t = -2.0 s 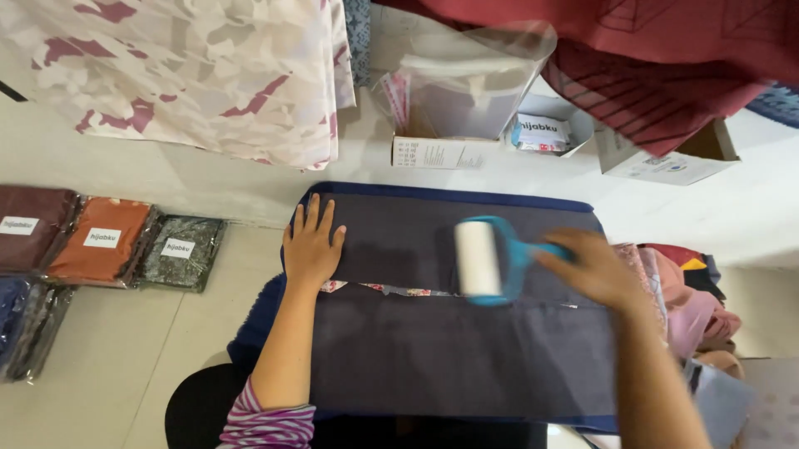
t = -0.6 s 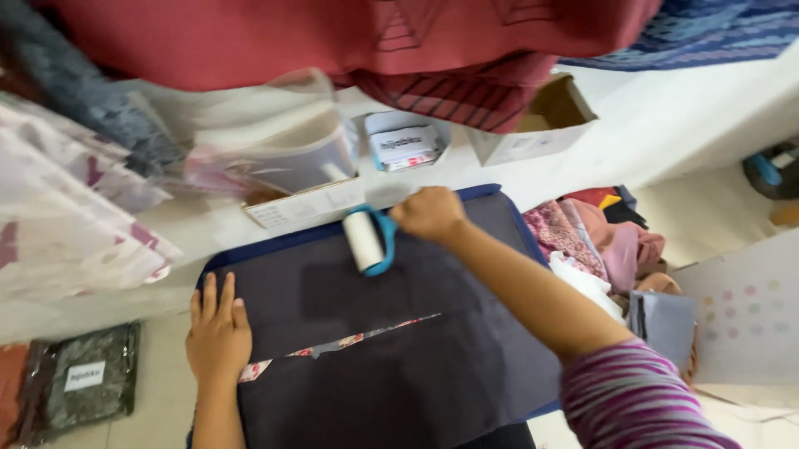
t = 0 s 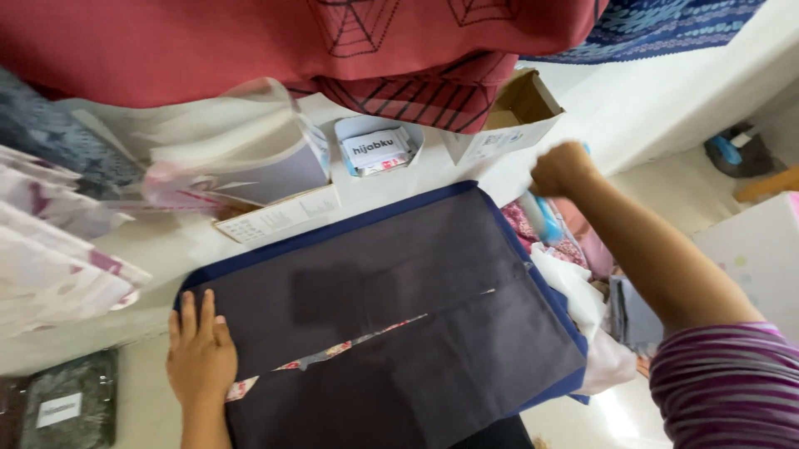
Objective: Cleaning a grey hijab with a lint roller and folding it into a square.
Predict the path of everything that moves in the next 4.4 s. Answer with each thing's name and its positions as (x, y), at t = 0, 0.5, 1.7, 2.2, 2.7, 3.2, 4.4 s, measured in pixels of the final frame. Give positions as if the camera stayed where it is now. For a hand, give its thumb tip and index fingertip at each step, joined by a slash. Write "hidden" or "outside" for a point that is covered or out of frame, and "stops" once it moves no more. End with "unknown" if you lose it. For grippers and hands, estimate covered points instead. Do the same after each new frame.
blue lint roller with white roll: (546, 217) (437, 255) (540, 215) (552, 121) (532, 126) stops
grey hijab: (372, 332) (372, 332) (372, 332) (372, 332) (372, 332) (372, 332) (372, 292)
left hand: (216, 320)/(208, 292) (221, 320)/(210, 292) (217, 319)/(209, 291) (217, 316)/(208, 290) (260, 412)/(255, 408) outside (175, 340)/(164, 333)
right hand: (528, 179)/(560, 187) (456, 227)/(477, 224) (576, 182)/(594, 213) (568, 109)/(565, 155) (585, 248)/(582, 250) (558, 389)/(539, 360) (518, 206)/(523, 210)

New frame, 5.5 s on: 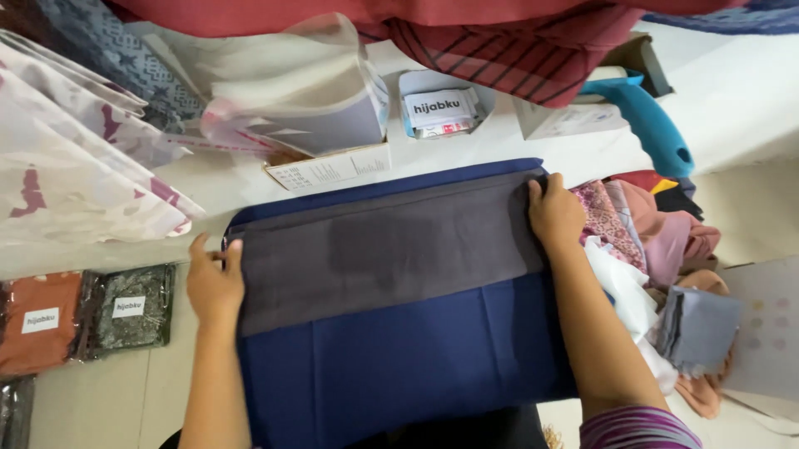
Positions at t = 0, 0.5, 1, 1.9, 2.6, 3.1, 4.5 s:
blue lint roller with white roll: (630, 102) (630, 102) (630, 102) (630, 102) (612, 165) (300, 303) (394, 231)
left hand: (237, 242)/(207, 236) (235, 303)/(227, 278) (382, 282)/(378, 252) (301, 258)/(264, 231) (273, 282)/(252, 256) (242, 281)/(249, 257) (254, 285)/(244, 257)
right hand: (533, 183)/(549, 189) (558, 218)/(575, 225) (394, 282)/(378, 261) (756, 114)/(727, 120) (657, 224)/(653, 187) (303, 270)/(333, 276) (404, 211)/(423, 220)

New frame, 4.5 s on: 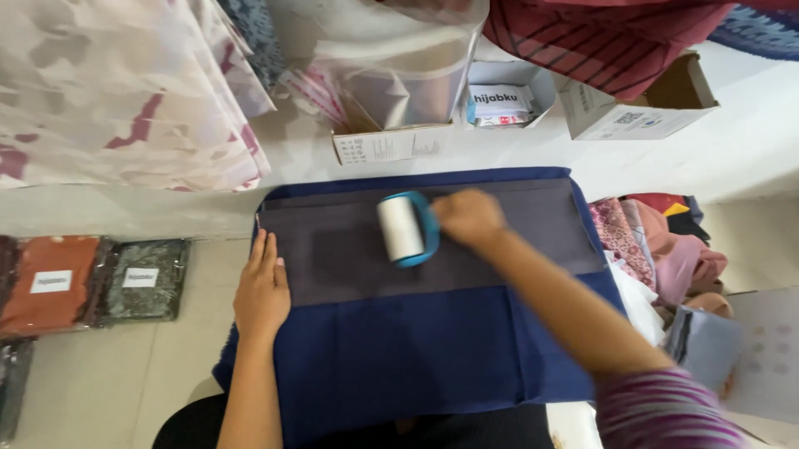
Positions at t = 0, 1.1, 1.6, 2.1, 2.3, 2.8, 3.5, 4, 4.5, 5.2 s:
blue lint roller with white roll: (417, 227) (431, 210) (600, 206) (447, 248) (529, 241) (481, 241) (509, 260) (584, 265) (525, 260) (562, 268)
left hand: (278, 264)/(270, 236) (308, 242)/(301, 213) stops
right hand: (430, 208)/(446, 219) (447, 193)/(455, 206) (633, 184)/(650, 214) (467, 218)/(482, 237) (549, 217)/(566, 236) (504, 216)/(517, 234) (530, 235)/(560, 260) (614, 244)/(634, 269) (555, 232)/(570, 252) (581, 280)/(579, 266)

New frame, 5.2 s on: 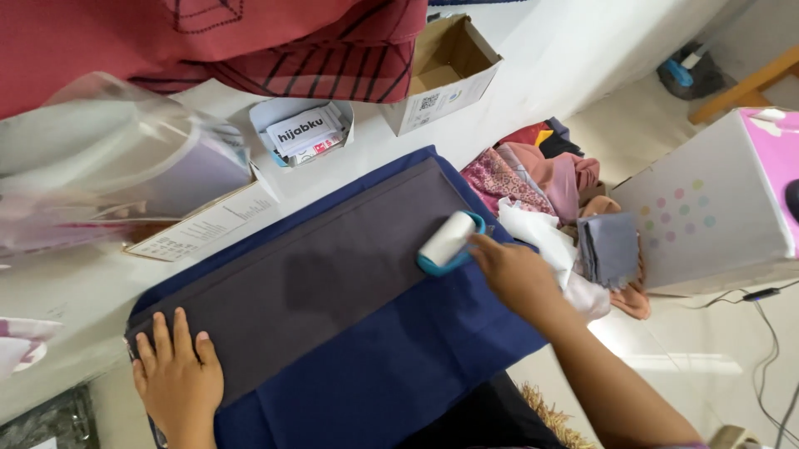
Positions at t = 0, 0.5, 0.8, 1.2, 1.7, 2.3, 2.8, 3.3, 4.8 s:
blue lint roller with white roll: (456, 247) (410, 192) (472, 252) (439, 163) (483, 224) (485, 217) (451, 171) (437, 218) (270, 335)
left hand: (199, 335)/(176, 312) (200, 337)/(177, 312) (202, 338)/(180, 312) (201, 338)/(179, 312) (204, 336)/(181, 311) (203, 334)/(182, 311) (204, 337)/(182, 311) (207, 334)/(181, 313) (167, 354)/(172, 320)
right hand: (473, 253)/(470, 238) (418, 201)/(422, 201) (479, 265)/(484, 242) (454, 171)/(452, 175) (495, 233)/(500, 236) (496, 225)/(507, 233) (471, 182)/(468, 186) (438, 211)/(463, 210) (264, 327)/(287, 315)

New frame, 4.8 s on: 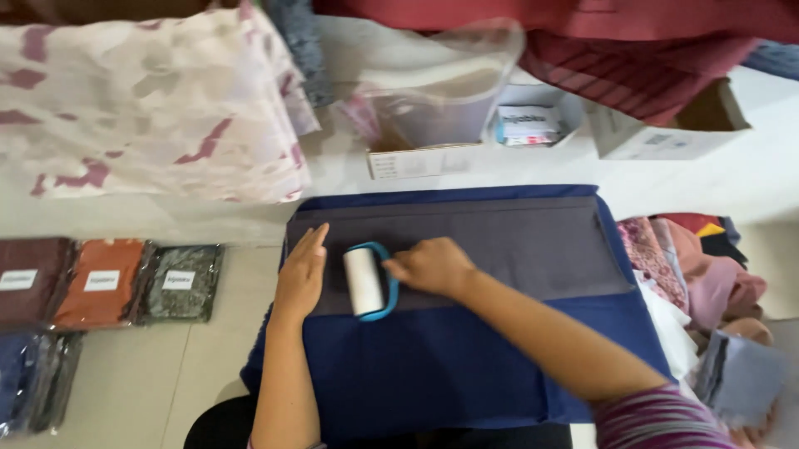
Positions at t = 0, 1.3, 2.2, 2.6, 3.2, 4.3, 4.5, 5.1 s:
blue lint roller with white roll: (378, 278) (719, 118) (700, 133) stops
grey hijab: (456, 253) (456, 253) (456, 253) (448, 250) (368, 252) stops
left hand: (317, 248)/(326, 225) (340, 256)/(336, 228) (321, 246)/(329, 237) (253, 232)/(297, 224) (292, 235)/(309, 237) (337, 247)/(329, 216) (368, 256)/(355, 224) (337, 248)/(337, 234)
right hand: (389, 266)/(406, 267) (756, 119)/(724, 146) (614, 283)/(605, 284) (580, 235)/(594, 230) (295, 312)/(296, 286) (429, 266)/(426, 225) (403, 246)/(412, 212) (431, 259)/(450, 250)

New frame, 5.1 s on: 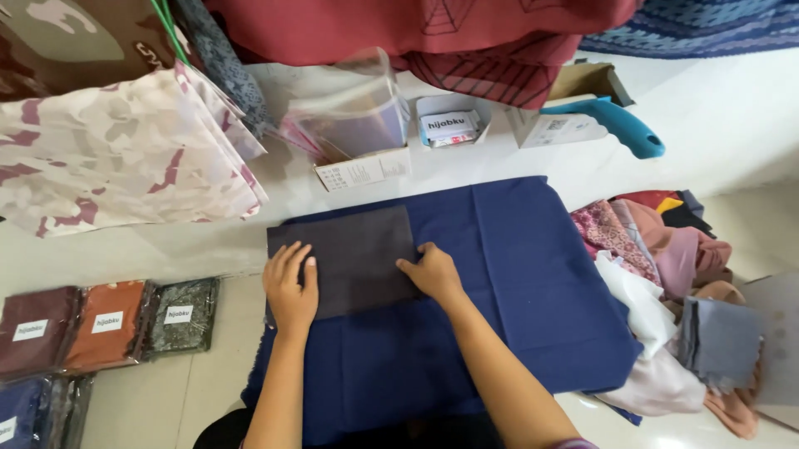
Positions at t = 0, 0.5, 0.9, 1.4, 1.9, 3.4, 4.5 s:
grey hijab: (346, 262) (322, 256) (417, 277) (452, 304) (457, 302) (442, 312) (442, 312)
left hand: (310, 258)/(309, 245) (307, 321)/(384, 306) (327, 311)/(332, 296) (401, 321)/(360, 299) (379, 310)/(377, 320) (428, 309)/(416, 275) (339, 312)/(339, 298)
right hand: (401, 260)/(421, 250) (359, 241)/(369, 212) (484, 278)/(486, 231) (508, 287)/(529, 258) (534, 281)/(539, 280) (445, 293)/(446, 262) (486, 334)/(477, 297)

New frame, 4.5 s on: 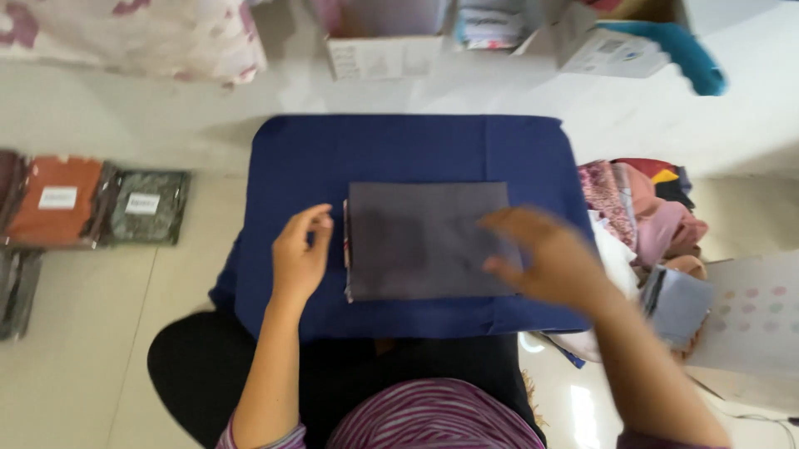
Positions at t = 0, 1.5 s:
left hand: (327, 220)/(329, 205) (505, 181)/(496, 190)
right hand: (481, 262)/(480, 224) (520, 294)/(511, 255)

